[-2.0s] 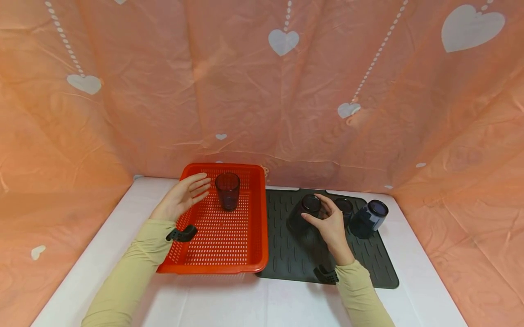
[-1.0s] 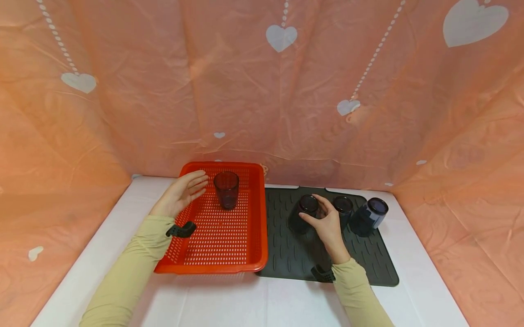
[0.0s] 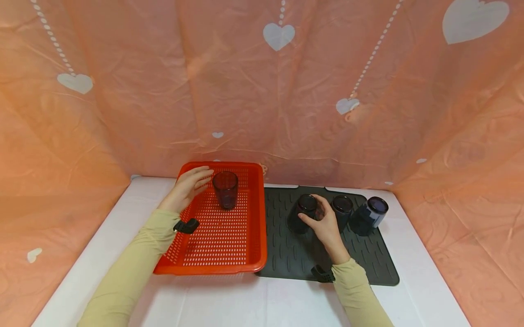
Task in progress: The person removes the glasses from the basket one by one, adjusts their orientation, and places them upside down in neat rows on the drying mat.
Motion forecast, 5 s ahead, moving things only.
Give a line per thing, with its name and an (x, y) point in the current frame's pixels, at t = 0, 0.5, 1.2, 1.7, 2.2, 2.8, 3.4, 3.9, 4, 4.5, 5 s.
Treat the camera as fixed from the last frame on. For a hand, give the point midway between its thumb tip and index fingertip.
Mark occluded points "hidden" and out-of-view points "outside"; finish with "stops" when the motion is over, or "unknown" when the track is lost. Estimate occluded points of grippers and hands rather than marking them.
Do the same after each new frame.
translucent dark purple glass: (226, 189) (226, 189) (226, 189) (226, 189) (226, 189) (226, 190) (226, 190) (225, 195) (225, 196) (225, 202) (223, 208)
left hand: (206, 169) (216, 171) (223, 178) (223, 181) unknown

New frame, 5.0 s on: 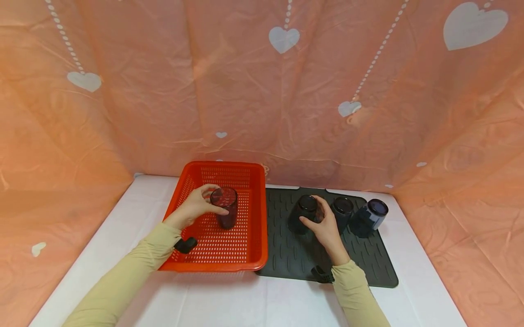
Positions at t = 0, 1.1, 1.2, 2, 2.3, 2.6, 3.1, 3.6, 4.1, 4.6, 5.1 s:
translucent dark purple glass: (225, 207) (223, 203) (223, 202) (223, 195) (225, 194) (227, 193) (234, 191) (241, 190) (245, 189) (250, 191) (257, 192)
left hand: (221, 199) (214, 194) (214, 193) (211, 186) (211, 184) (212, 183) (216, 183) (221, 183) (225, 184) (231, 186) (238, 187)

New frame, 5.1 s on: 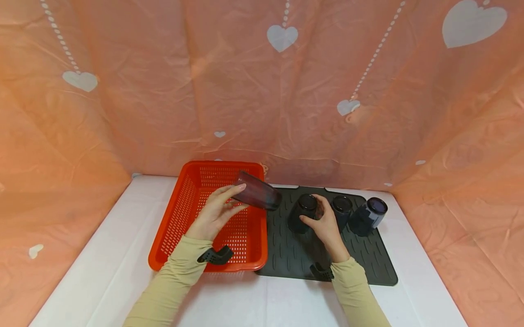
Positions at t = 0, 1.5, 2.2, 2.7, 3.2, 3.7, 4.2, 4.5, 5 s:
translucent dark purple glass: (256, 192) (265, 186) (268, 186) (271, 189) (273, 190) (274, 191) (274, 191) (281, 186) (293, 184)
left hand: (236, 187) (246, 181) (247, 182) (252, 184) (254, 185) (256, 186) (254, 186) (250, 187) (237, 194)
right hand: (304, 206) (305, 193) (297, 193) (291, 195) (286, 196) (286, 197) (288, 194) (296, 188) (308, 184)

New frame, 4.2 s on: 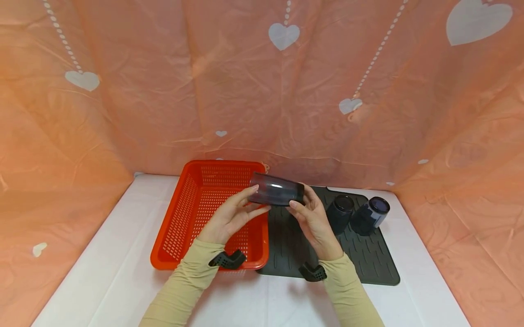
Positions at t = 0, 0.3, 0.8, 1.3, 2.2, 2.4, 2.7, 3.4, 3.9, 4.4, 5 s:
translucent dark purple glass: (276, 191) (283, 186) (294, 184) (295, 188) (296, 194) (296, 195) (293, 197) (286, 200) (282, 204) (281, 208) (279, 212)
left hand: (255, 186) (251, 186) (238, 193) (237, 197) (219, 191) (218, 187) (217, 185) (219, 178) stops
right hand: (290, 193) (298, 187) (310, 184) (309, 187) (306, 189) (305, 189) (300, 189) (290, 194) (284, 197) (281, 201) (275, 205)

